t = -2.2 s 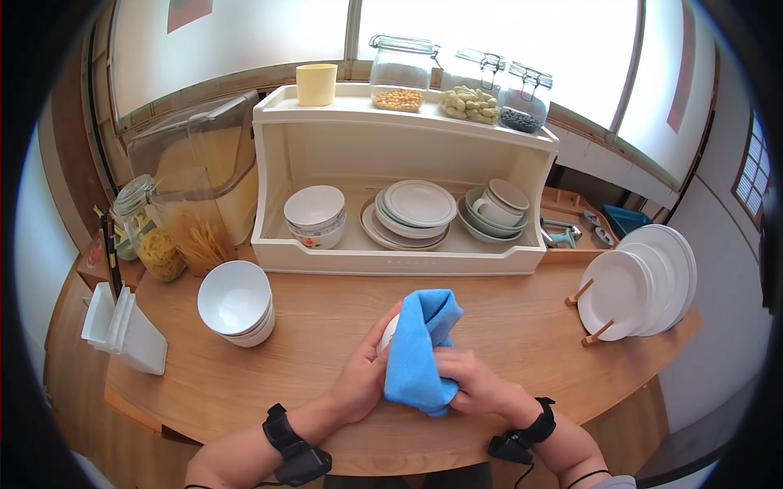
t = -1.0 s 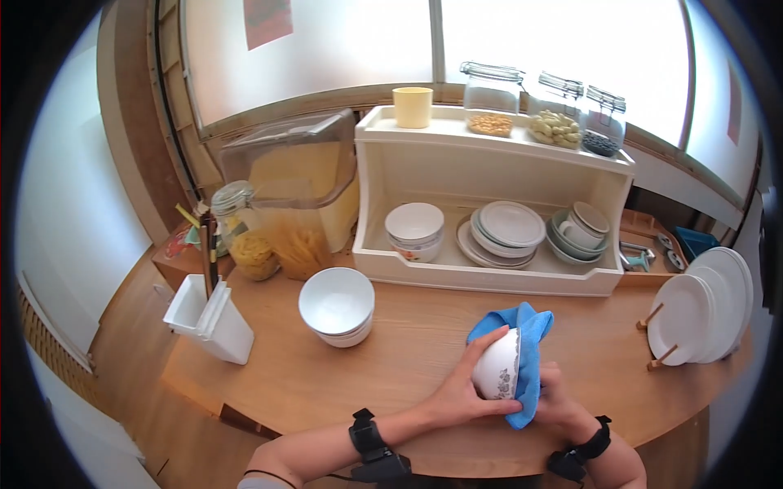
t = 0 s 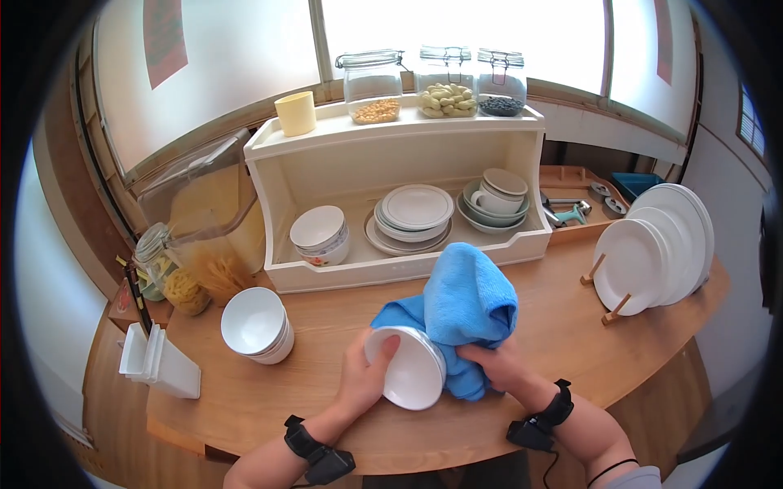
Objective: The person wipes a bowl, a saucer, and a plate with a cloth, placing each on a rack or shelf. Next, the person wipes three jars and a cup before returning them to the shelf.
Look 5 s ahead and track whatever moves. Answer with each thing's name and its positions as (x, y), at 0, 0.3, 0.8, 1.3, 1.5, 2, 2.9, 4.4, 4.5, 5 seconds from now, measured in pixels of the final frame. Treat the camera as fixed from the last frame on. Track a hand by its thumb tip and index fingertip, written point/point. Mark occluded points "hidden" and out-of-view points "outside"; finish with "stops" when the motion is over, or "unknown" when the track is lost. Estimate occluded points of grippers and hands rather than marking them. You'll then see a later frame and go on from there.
blue cloth: (465, 312) (432, 319) (460, 337) (440, 356) (450, 344) (426, 377) (423, 382) (453, 339) (465, 336) (462, 334)
white bowl with gray floral pattern: (407, 367) (408, 381) (407, 372) (381, 351) (404, 372) (321, 284) (321, 226) stops
white bowl with orange pattern: (254, 322) (254, 322) (254, 322) (254, 322) (254, 322) (254, 322) (254, 322) (376, 321) (412, 326) (410, 325)
left hand: (398, 342)/(397, 345) (404, 366)/(399, 353) (399, 344)/(400, 347) (382, 339)/(386, 329) (393, 346)/(400, 343) (314, 275)/(309, 269) (296, 223)/(277, 225) (358, 308)/(360, 307) (394, 322)/(396, 320) (407, 357)/(420, 323)
right hand: (455, 347)/(457, 319) (426, 370)/(419, 354) (453, 345)/(447, 330) (435, 358)/(426, 342) (447, 348)/(439, 333) (433, 367)/(423, 356) (427, 367)/(421, 355) (461, 328)/(454, 312) (468, 323)/(461, 307) (466, 316)/(462, 306)

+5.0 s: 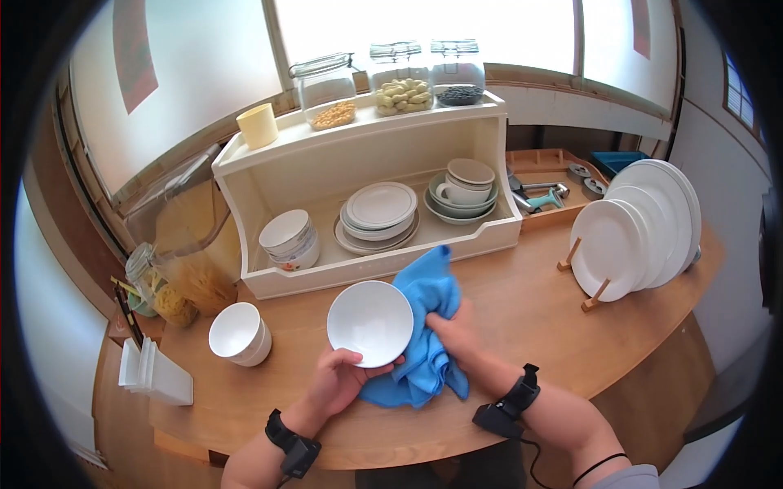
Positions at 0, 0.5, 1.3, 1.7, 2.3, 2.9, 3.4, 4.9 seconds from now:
blue cloth: (426, 330) (409, 314) (380, 346) (418, 328) (387, 320) (426, 338) (412, 359) (406, 354)
white bowl with orange pattern: (369, 324) (373, 337) (370, 333) (368, 331) (410, 396) (378, 358) (362, 349) (288, 209)
left hand: (363, 355)/(379, 322) (392, 370)/(356, 310) (401, 373)/(371, 312) (367, 360)/(353, 316) (390, 364)/(381, 344) (357, 333)/(364, 328) (360, 340)/(357, 323) (266, 206)/(271, 213)
right hand: (428, 311)/(424, 301) (406, 337)/(407, 326) (409, 370)/(376, 344) (444, 321)/(438, 315) (408, 345)/(398, 344) (422, 329)/(416, 327) (409, 335)/(404, 330) (416, 316)/(416, 313)

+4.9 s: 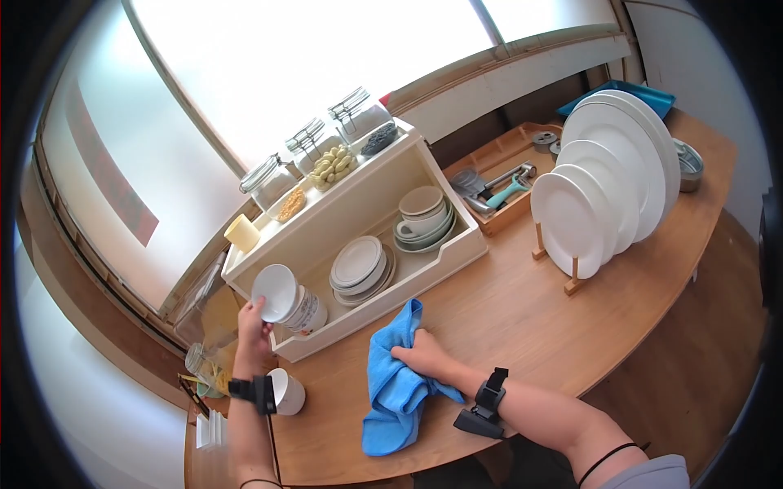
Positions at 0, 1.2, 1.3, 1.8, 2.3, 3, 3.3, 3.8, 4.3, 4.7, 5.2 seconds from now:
blue cloth: (396, 381) (399, 381) (399, 381) (398, 380) (397, 387) (383, 361) (377, 370) (379, 381) (382, 397) (406, 340) (362, 362)
white bowl with faint floral pattern: (281, 390) (281, 390) (276, 390) (263, 361) (367, 353) (358, 356) (375, 374) (382, 366) (384, 369) (385, 376) (404, 416)
left hand: (263, 297)/(268, 300) (261, 377)/(251, 383) (265, 387)/(260, 395) (245, 365)/(240, 362) (352, 368)/(350, 351) (349, 383)/(329, 354) (378, 401)/(340, 361) (379, 402)/(345, 356) (372, 404)/(345, 359) (349, 376)/(354, 364) (370, 394)/(360, 395)
right hand: (393, 349)/(400, 345) (395, 349)/(400, 348) (396, 348)/(400, 348) (395, 348)/(396, 344) (379, 350)/(383, 343) (384, 344)/(387, 336) (381, 380)/(374, 368) (383, 383)/(370, 371) (380, 398)/(370, 390) (407, 335)/(403, 325) (372, 388)/(367, 382)

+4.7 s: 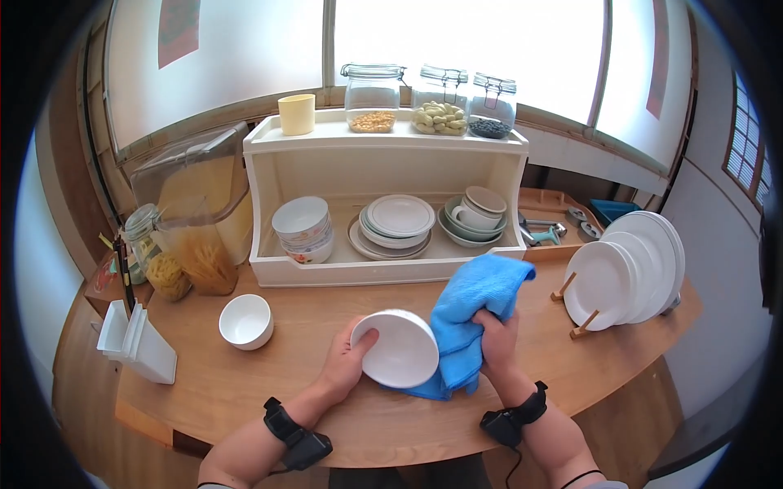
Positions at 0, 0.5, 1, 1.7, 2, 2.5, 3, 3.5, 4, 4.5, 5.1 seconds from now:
blue cloth: (467, 318) (410, 325) (433, 354) (434, 346) (428, 353) (443, 337) (416, 350) (439, 348) stops
white bowl with faint floral pattern: (395, 348) (413, 399) (377, 344) (381, 358) (372, 350) (384, 332) (385, 343) (356, 301) (295, 178) (298, 214) (298, 212)
left hand: (375, 334)/(381, 322) (402, 364)/(387, 361) (360, 318)/(369, 321) (373, 333)/(382, 332) (370, 330)/(373, 323) (366, 334)/(362, 322) (392, 367)/(387, 319) (336, 320)/(340, 299) (271, 191)/(274, 193) (275, 211)/(273, 214) (238, 289)/(222, 286)
right hand: (471, 314)/(473, 302) (412, 358)/(405, 349) (433, 343)/(425, 339) (429, 341)/(424, 334) (420, 349)/(416, 340) (442, 325)/(443, 320) (412, 367)/(398, 353) (456, 315)/(455, 309) (443, 326)/(445, 318) stops

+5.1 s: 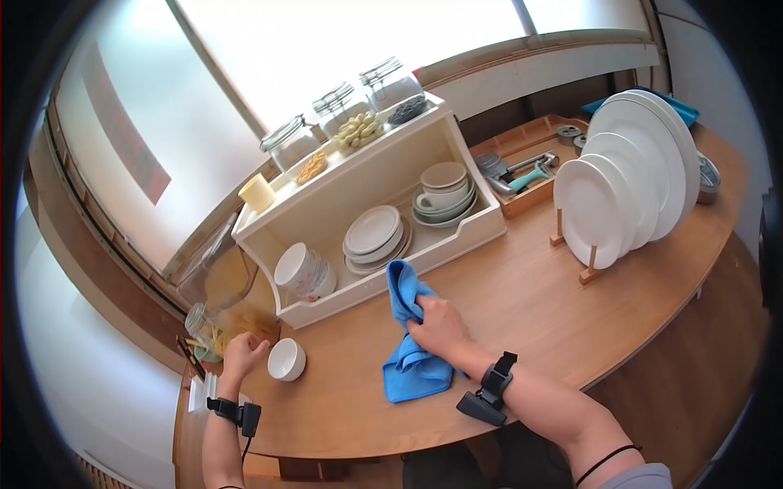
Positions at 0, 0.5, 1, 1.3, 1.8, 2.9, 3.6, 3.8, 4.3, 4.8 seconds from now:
blue cloth: (414, 342) (409, 344) (414, 338) (413, 341) (407, 322) (379, 340) (401, 320) (400, 320) (380, 323) (402, 364)
white bowl with blue flowers: (286, 359) (300, 345) (371, 322) (372, 327) (359, 333) (368, 350) (364, 343) (364, 338) (401, 391) (371, 357)
left hand: (265, 340)/(256, 341) (294, 363)/(297, 351) (349, 333)/(369, 315) (330, 331)/(351, 312) (332, 334)/(359, 319) (354, 350)/(367, 321) (326, 337)/(359, 325) (342, 332)/(356, 325) (380, 367)/(369, 356) (357, 343)/(362, 335)
right hand: (413, 316)/(417, 309) (401, 321)/(413, 311) (405, 311)/(412, 306) (405, 318)/(409, 312) (400, 307)/(406, 302) (379, 364)/(377, 358) (405, 324)/(400, 316) (404, 326)/(400, 316) (389, 347)/(385, 343) (392, 337)/(385, 334)

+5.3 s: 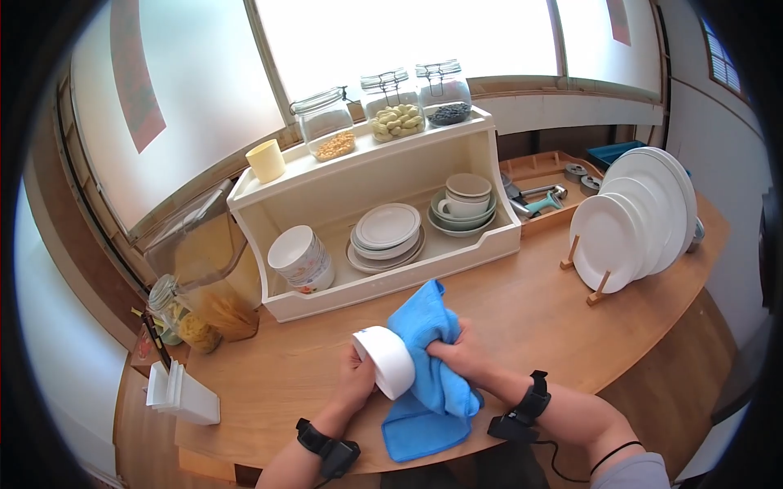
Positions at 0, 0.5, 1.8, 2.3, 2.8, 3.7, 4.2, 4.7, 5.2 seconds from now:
blue cloth: (431, 367) (429, 371) (460, 358) (462, 358) (462, 360) (464, 359) (461, 361) (464, 360) (467, 329)
white bowl with blue flowers: (385, 361) (397, 373) (314, 314) (272, 234) (280, 249) (291, 247) stops
small white plate: (604, 243) (604, 243) (604, 243) (604, 243) (604, 243) (604, 243) (605, 260) (608, 184) (382, 329)
left hand: (379, 349)/(383, 341) (392, 356)/(395, 346) (307, 319)/(313, 318) (250, 234)/(254, 245) (263, 247)/(262, 254) (583, 262)/(583, 256) (625, 240)/(630, 241) (627, 168)/(629, 155) (359, 357)/(363, 324)
right hand: (422, 344)/(418, 341) (419, 351)/(415, 347) (481, 321)/(473, 323) (477, 321)/(471, 324) (477, 321)/(466, 320) (478, 319)/(472, 321) (480, 324)/(471, 318) (481, 320)/(478, 322) (497, 290)/(491, 281)

